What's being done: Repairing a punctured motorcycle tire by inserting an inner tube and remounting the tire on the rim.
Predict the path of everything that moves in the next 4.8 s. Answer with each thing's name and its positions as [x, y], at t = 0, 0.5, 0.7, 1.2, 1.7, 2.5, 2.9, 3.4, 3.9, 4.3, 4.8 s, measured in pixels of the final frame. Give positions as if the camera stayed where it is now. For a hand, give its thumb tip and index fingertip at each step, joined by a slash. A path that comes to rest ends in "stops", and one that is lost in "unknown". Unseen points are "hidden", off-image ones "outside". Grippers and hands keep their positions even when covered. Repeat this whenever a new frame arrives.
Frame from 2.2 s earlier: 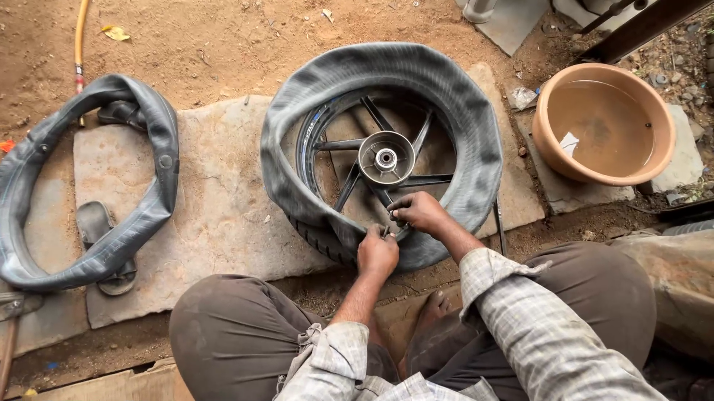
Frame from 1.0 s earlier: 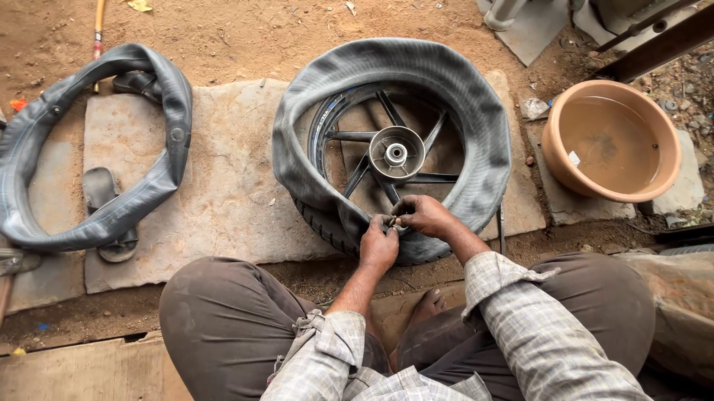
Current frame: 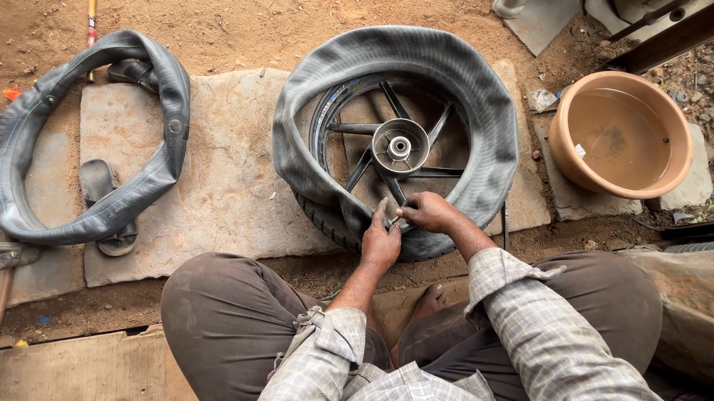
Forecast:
right hand: [397, 213]/[406, 214] [402, 210]/[399, 206] [402, 208]/[399, 206] [401, 207]/[398, 209] [393, 207]/[406, 211] [414, 212]/[400, 192] [417, 213]/[405, 189] [418, 212]/[404, 191] [415, 216]/[401, 192] [414, 219]/[400, 195] [402, 217]/[393, 194]

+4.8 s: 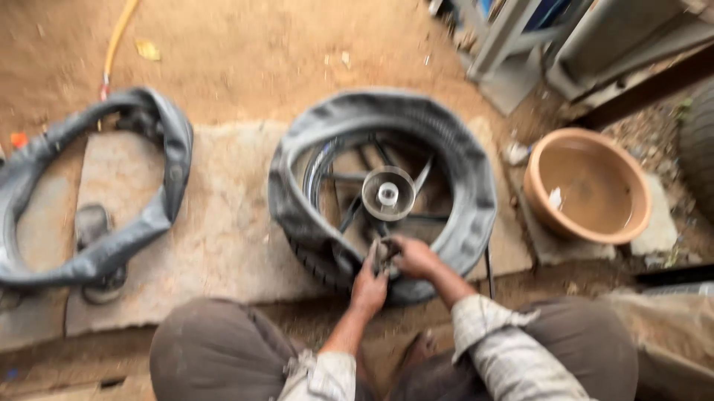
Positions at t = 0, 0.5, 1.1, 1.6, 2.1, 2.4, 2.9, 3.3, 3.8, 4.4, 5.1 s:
right hand: [392, 260]/[382, 238] [379, 261]/[386, 254] stops

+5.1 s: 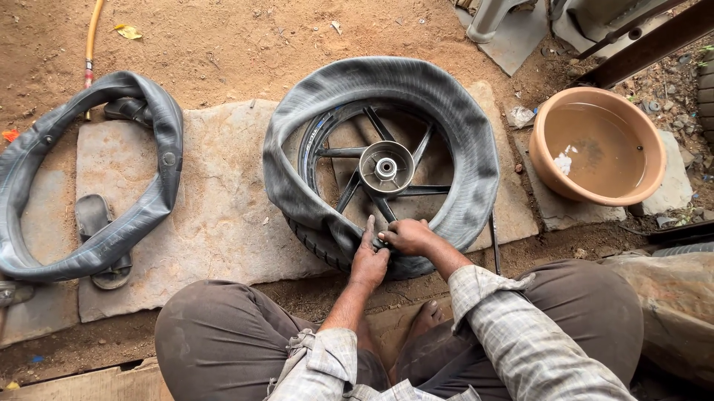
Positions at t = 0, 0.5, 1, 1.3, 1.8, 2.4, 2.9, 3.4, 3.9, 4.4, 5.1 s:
left hand: [385, 254]/[368, 216] [386, 253]/[372, 217] [386, 227]/[383, 220] [388, 244]/[385, 241] [387, 232]/[373, 233] [383, 241]/[376, 228] [383, 254]/[368, 236] [383, 254]/[361, 225] [383, 255]/[362, 229] [391, 254]/[370, 240] [381, 254]/[368, 244]
right hand: [380, 236]/[389, 236] [383, 237]/[390, 236] [398, 249]/[396, 238] [396, 249]/[398, 239] [391, 247]/[397, 239] [395, 244]/[394, 237] [389, 236]/[376, 231] [382, 240]/[387, 234] [379, 239]/[384, 237] [406, 206]/[394, 198] [540, 166]/[570, 164]

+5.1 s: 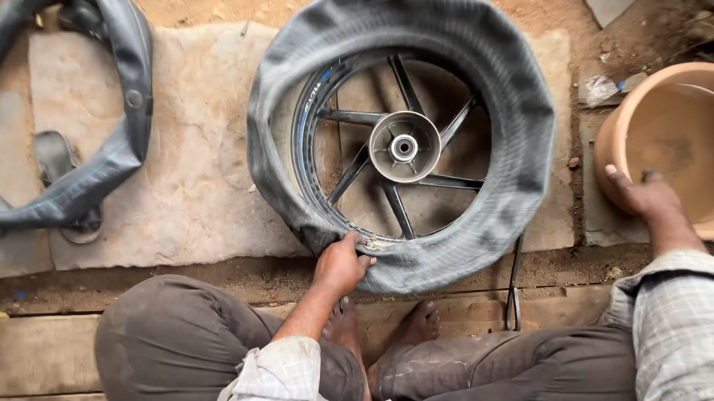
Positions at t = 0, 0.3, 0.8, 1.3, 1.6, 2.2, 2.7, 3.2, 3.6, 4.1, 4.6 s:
grey ribbed inner tube: [399, 139] [402, 137] [399, 147] [392, 164] [392, 166] [396, 159] [402, 153] [402, 170] [402, 165] stops
left hand: [373, 259]/[360, 241] [375, 258]/[363, 240] [379, 262]/[365, 234] [369, 271]/[359, 232] [370, 272]/[359, 233] [373, 271]/[358, 232] [375, 266]/[364, 238] [368, 266]/[359, 243] [361, 270]/[360, 257] [370, 271]/[359, 235] [365, 276]/[358, 235]
right hand: [607, 170]/[648, 173] [629, 167]/[655, 169] [476, 183]/[453, 199] [384, 241]/[381, 243] [383, 243]/[379, 245] [390, 231]/[385, 235] [391, 229]/[397, 224] [382, 250]/[381, 238] [387, 252]/[383, 239] [395, 257]/[380, 240] [391, 263]/[384, 248]

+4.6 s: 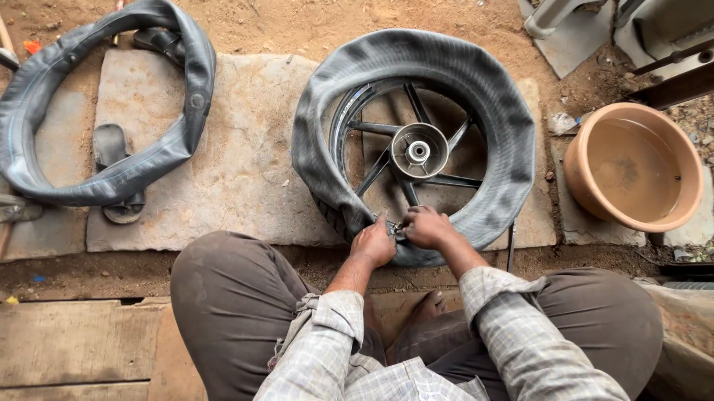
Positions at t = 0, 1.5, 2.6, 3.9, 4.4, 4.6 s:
right hand: [407, 231]/[399, 222] [390, 224]/[399, 224] [390, 225]/[401, 230] [389, 227]/[396, 227] [395, 211]/[403, 226] [414, 193]/[414, 209]

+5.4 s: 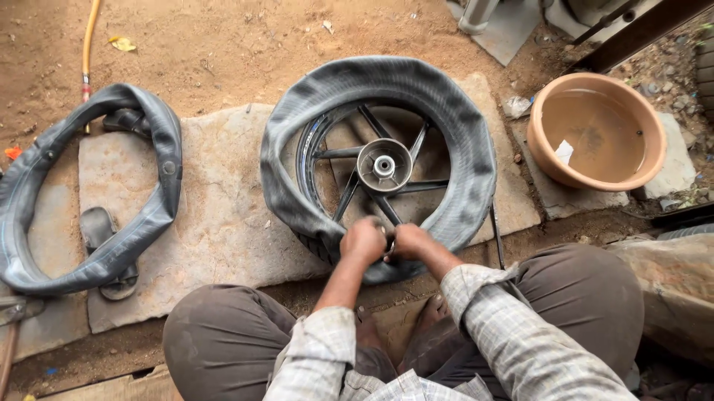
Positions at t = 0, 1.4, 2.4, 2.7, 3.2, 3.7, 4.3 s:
grey ribbed inner tube: [378, 168] [375, 171] [382, 164] [387, 157] stops
left hand: [380, 234]/[376, 229] [380, 234]/[371, 233] [380, 238]/[372, 225] [383, 244]/[372, 223] [387, 244]/[376, 228] [389, 215]/[377, 222] [391, 212]/[375, 226]
right hand: [386, 259]/[388, 248] [386, 253]/[396, 242] [400, 252]/[399, 237] [396, 255]/[400, 236] [397, 256]/[401, 236] [394, 260]/[402, 235] [394, 262]/[402, 238]

